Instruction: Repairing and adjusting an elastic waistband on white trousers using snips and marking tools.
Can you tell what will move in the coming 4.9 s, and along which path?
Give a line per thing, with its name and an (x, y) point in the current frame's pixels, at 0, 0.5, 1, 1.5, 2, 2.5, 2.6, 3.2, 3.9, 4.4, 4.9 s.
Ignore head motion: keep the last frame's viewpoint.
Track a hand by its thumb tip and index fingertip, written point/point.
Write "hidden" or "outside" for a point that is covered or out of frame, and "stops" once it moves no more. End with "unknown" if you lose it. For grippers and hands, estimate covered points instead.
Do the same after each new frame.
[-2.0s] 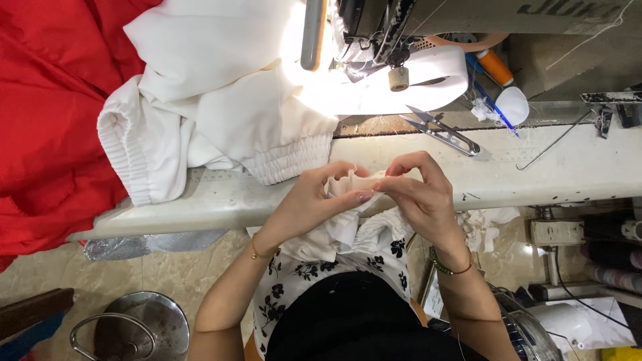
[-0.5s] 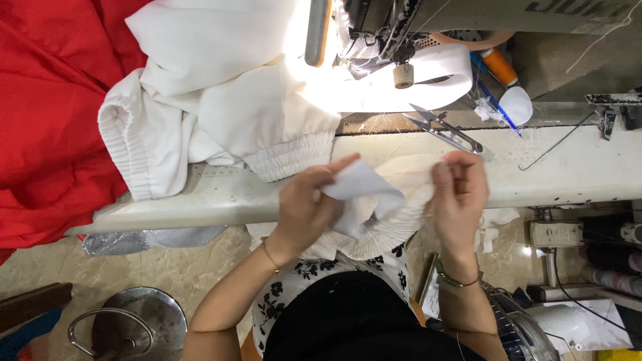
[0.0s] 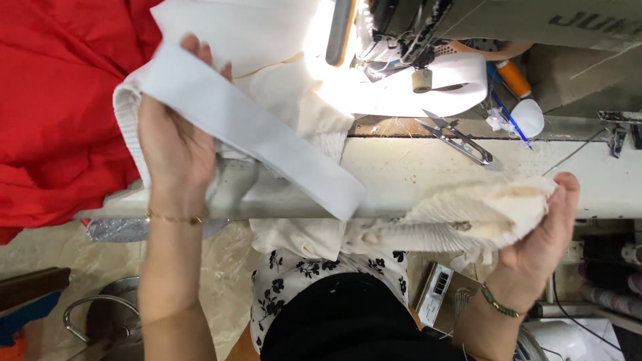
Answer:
white elastic band loop: (251, 130) (282, 118) (339, 167) (406, 177) (376, 171) (397, 192) (403, 193) (375, 164) (376, 175) (400, 182) (416, 193)
cream trousers with gathered waistband: (406, 229) (339, 238) stops
left hand: (157, 69)/(174, 47) (196, 44)/(243, 28) (247, 141)/(223, 91) (325, 182)/(319, 182) (288, 169)/(275, 150) (285, 163)/(285, 144) (288, 161)/(284, 146) (234, 153)/(187, 138) (279, 131)/(239, 99) (231, 139)/(235, 104) (289, 144)/(274, 137)
right hand: (557, 189)/(552, 186) (371, 226)/(375, 193) (427, 188)/(427, 183) (475, 169)/(495, 157) (445, 175)/(463, 159) (362, 218)/(350, 182) (377, 208)/(351, 185) (352, 159)/(338, 144) (345, 189)/(340, 161) (313, 185)/(338, 135) (336, 160)/(376, 132)

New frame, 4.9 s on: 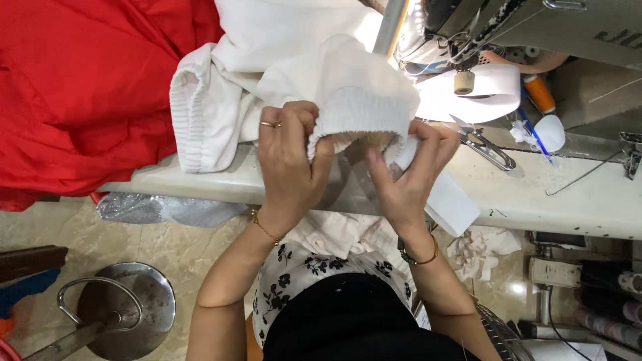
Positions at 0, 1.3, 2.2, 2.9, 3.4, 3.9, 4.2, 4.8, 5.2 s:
white elastic band loop: (441, 196) (512, 150) (524, 145) (529, 129) (522, 174) (535, 161) (477, 195) (381, 178) (380, 169)
white trousers with elastic cuffs: (296, 85) (317, 92) (323, 93) (321, 104) (317, 110) (309, 117) (316, 110) (313, 103) (313, 103)
left hand: (324, 135)/(311, 127) (350, 144)/(319, 117) (367, 149)/(333, 115) (282, 157)/(290, 158) (286, 200)/(298, 175) (357, 217)/(389, 190) (377, 196)/(379, 150) (330, 176)/(323, 150) (300, 164)/(284, 151)
right hand: (364, 156)/(406, 133) (459, 158)/(480, 156) (471, 163)/(499, 168) (482, 170)/(489, 167) (479, 187)/(468, 174) (516, 183)/(527, 163) (496, 218)/(503, 204) (438, 193)/(433, 176) (456, 164)/(463, 154)

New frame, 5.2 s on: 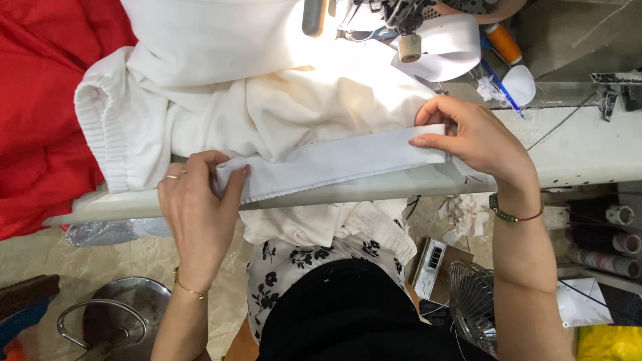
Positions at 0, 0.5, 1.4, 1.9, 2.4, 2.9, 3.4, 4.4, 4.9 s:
white elastic band loop: (333, 162) (323, 166) (308, 169) (271, 188) (321, 174) (325, 171) (323, 171) (314, 177) (321, 176)
left hand: (246, 171)/(225, 161) (225, 184)/(189, 180) (209, 208)/(188, 203) (170, 236)/(158, 233) (207, 201)/(196, 195) (207, 202)/(196, 197) (207, 202)/(196, 190) (207, 199)/(199, 195) (212, 208)/(201, 209)
right hand: (413, 143)/(419, 130) (408, 152)/(418, 140) (409, 149)/(407, 137) (367, 174)/(368, 146) (411, 178)/(416, 156) (415, 173)/(421, 156) (415, 174)/(422, 158) (419, 180)/(423, 166) (417, 188)/(428, 167)

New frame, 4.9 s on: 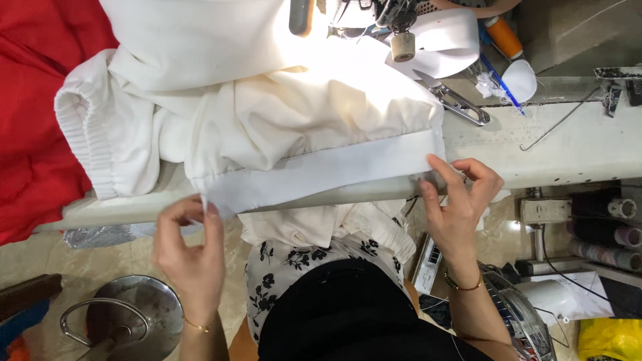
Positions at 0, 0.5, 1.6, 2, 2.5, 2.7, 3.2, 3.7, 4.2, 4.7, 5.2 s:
white elastic band loop: (321, 171) (345, 183) (628, 89) (588, 91) stops
white trousers with elastic cuffs: (243, 100) (243, 100) (243, 100) (243, 100) (243, 100) (243, 100) (265, 111) (264, 106) (265, 102) (264, 102) (258, 121)
metal thread snips: (456, 100) (456, 100) (456, 100) (456, 100) (450, 93) (498, 111) (412, 196) (390, 123) (376, 139) (392, 136) (450, 186)
left hand: (211, 207)/(199, 208) (290, 268)/(265, 272) (318, 198)/(319, 179) (307, 185)/(306, 166) (286, 195)/(291, 169) (265, 195)/(274, 170) (263, 142)/(258, 137) (290, 147)/(290, 138) (300, 180)/(303, 131) (340, 154)/(336, 108) (326, 214)/(286, 208)
right hand: (419, 182)/(431, 160) (330, 238)/(334, 205) outside (556, 116)/(562, 107) (458, 108)/(464, 97) (500, 111)/(501, 112) (401, 200)/(384, 177) (392, 133)/(381, 104) (376, 143)/(353, 103) (371, 139)/(358, 113) (424, 187)/(409, 170)

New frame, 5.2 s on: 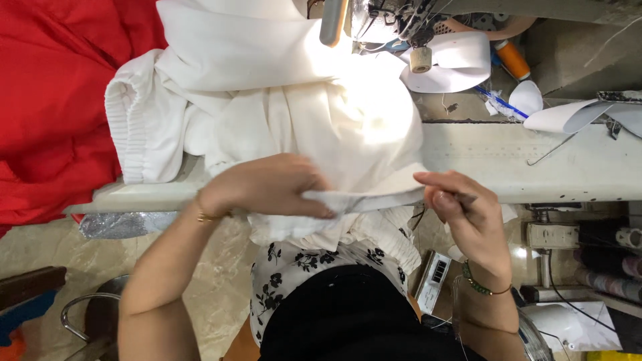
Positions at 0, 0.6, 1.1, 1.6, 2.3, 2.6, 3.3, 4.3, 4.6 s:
white trousers with elastic cuffs: (276, 120) (231, 119) (222, 115) (248, 118) (258, 114) (248, 118) (263, 124) (248, 91) (249, 93)
metal thread snips: (456, 198) (425, 172) (401, 201) (372, 205) (417, 180) (486, 164) (450, 162) (417, 122) (395, 107)
left hand: (335, 212)/(297, 203) (71, 125)/(101, 94) (203, 156)/(159, 120) (310, 112)/(343, 108) (331, 135)/(338, 121) (268, 129)/(299, 106) (356, 248)/(332, 201) (361, 85)/(354, 94) (356, 79)/(349, 94)
right hand: (432, 193)/(419, 175) (408, 162)/(391, 139) (384, 189)/(368, 171) (350, 196)/(348, 161) (389, 166)/(395, 149) (466, 146)/(456, 150) (431, 135)/(429, 145) (394, 95)/(402, 81) (366, 97)/(378, 83)

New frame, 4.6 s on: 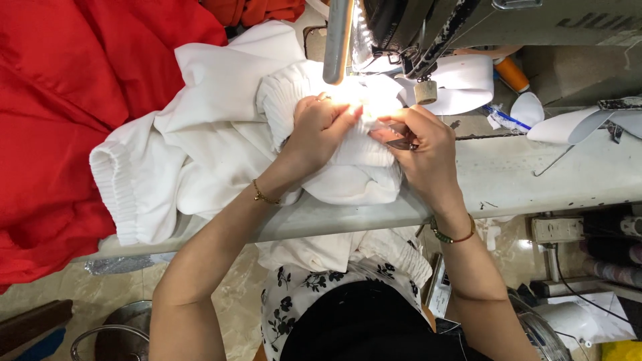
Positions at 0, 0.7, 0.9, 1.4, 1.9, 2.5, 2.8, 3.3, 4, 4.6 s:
metal thread snips: (401, 140) (409, 142) (395, 139) (393, 138) (393, 140) (401, 139) (406, 140) (394, 132) (395, 138) (386, 128)
left hand: (360, 115)/(353, 128) (372, 137)/(351, 131) (371, 135)/(361, 125) (370, 134)/(363, 122) (369, 135)/(364, 123) (359, 112)/(351, 126) (361, 117)/(359, 123) (365, 126)/(366, 126) (359, 117)/(352, 100) (360, 114)/(351, 85)
right hand: (373, 134)/(384, 121) (397, 144)/(386, 120) (385, 146)/(377, 119) (379, 147)/(373, 123) (380, 146)/(372, 122) (393, 137)/(379, 125) (387, 142)/(386, 123) (376, 130)/(388, 129) (383, 151)/(395, 132) (376, 138)/(401, 137)

